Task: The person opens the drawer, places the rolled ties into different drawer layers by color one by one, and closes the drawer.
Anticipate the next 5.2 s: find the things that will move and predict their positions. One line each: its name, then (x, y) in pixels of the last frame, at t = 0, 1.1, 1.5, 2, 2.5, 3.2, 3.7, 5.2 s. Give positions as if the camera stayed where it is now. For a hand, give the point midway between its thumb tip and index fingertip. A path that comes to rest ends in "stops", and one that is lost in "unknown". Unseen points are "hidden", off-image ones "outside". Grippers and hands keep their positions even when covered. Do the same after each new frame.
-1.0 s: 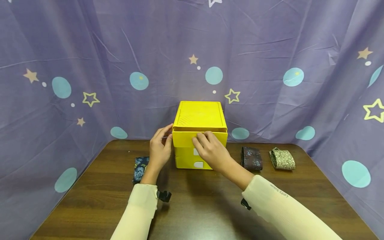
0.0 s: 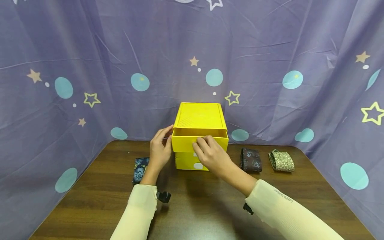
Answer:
yellow plastic drawer with white handle: (200, 141) (200, 144) (200, 145) (201, 148) (200, 150) (201, 152) (200, 155) (200, 157)
right hand: (192, 144) (192, 149) (191, 153) (191, 156) (192, 160) (192, 166) (191, 171) (207, 160)

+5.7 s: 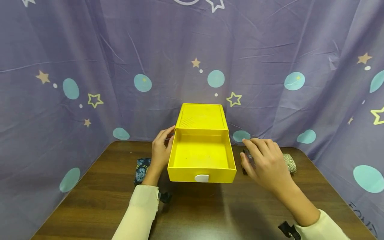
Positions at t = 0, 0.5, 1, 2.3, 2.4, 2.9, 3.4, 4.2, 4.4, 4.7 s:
green-gold patterned rolled tie: (287, 163) (287, 163) (287, 163) (281, 160) (281, 160) (283, 158) (286, 146) (278, 129) (272, 123) (262, 118)
right hand: (239, 147) (260, 147) (268, 152) (274, 163) (274, 163) (276, 160) (280, 150) (270, 128) (263, 122) (252, 118)

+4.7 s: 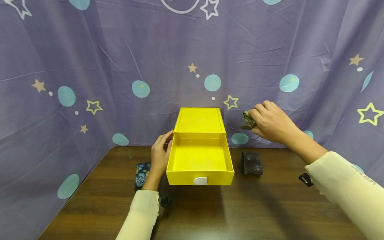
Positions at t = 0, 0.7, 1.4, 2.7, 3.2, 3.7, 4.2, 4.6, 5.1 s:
green-gold patterned rolled tie: (251, 119) (228, 123) (205, 134) (194, 151) (196, 154) stops
right hand: (248, 120) (229, 122) (207, 134) (189, 148) (188, 159) (188, 159) (189, 154) (188, 154) (184, 163)

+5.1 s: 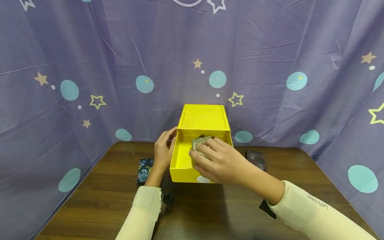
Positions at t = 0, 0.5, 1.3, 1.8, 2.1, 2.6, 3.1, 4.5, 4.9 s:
yellow plastic drawer with white handle: (203, 159) (203, 159) (204, 158) (204, 158) (204, 158) (204, 156) (204, 154) (204, 150) (204, 148)
right hand: (188, 160) (188, 174) (190, 186) (193, 182) (193, 181) (193, 174) (194, 171) (193, 162) (193, 159)

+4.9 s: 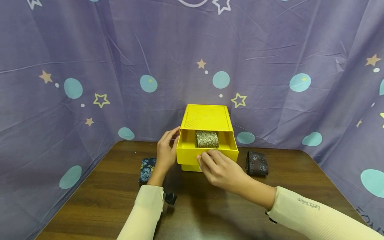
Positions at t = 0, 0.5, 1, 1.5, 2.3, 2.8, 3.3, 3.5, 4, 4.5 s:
yellow plastic drawer with white handle: (208, 148) (207, 146) (207, 144) (207, 142) (206, 139) stops
right hand: (197, 159) (197, 153) (197, 148) (196, 144) (197, 140) (197, 138) (197, 137) (197, 137) (195, 141) (192, 152)

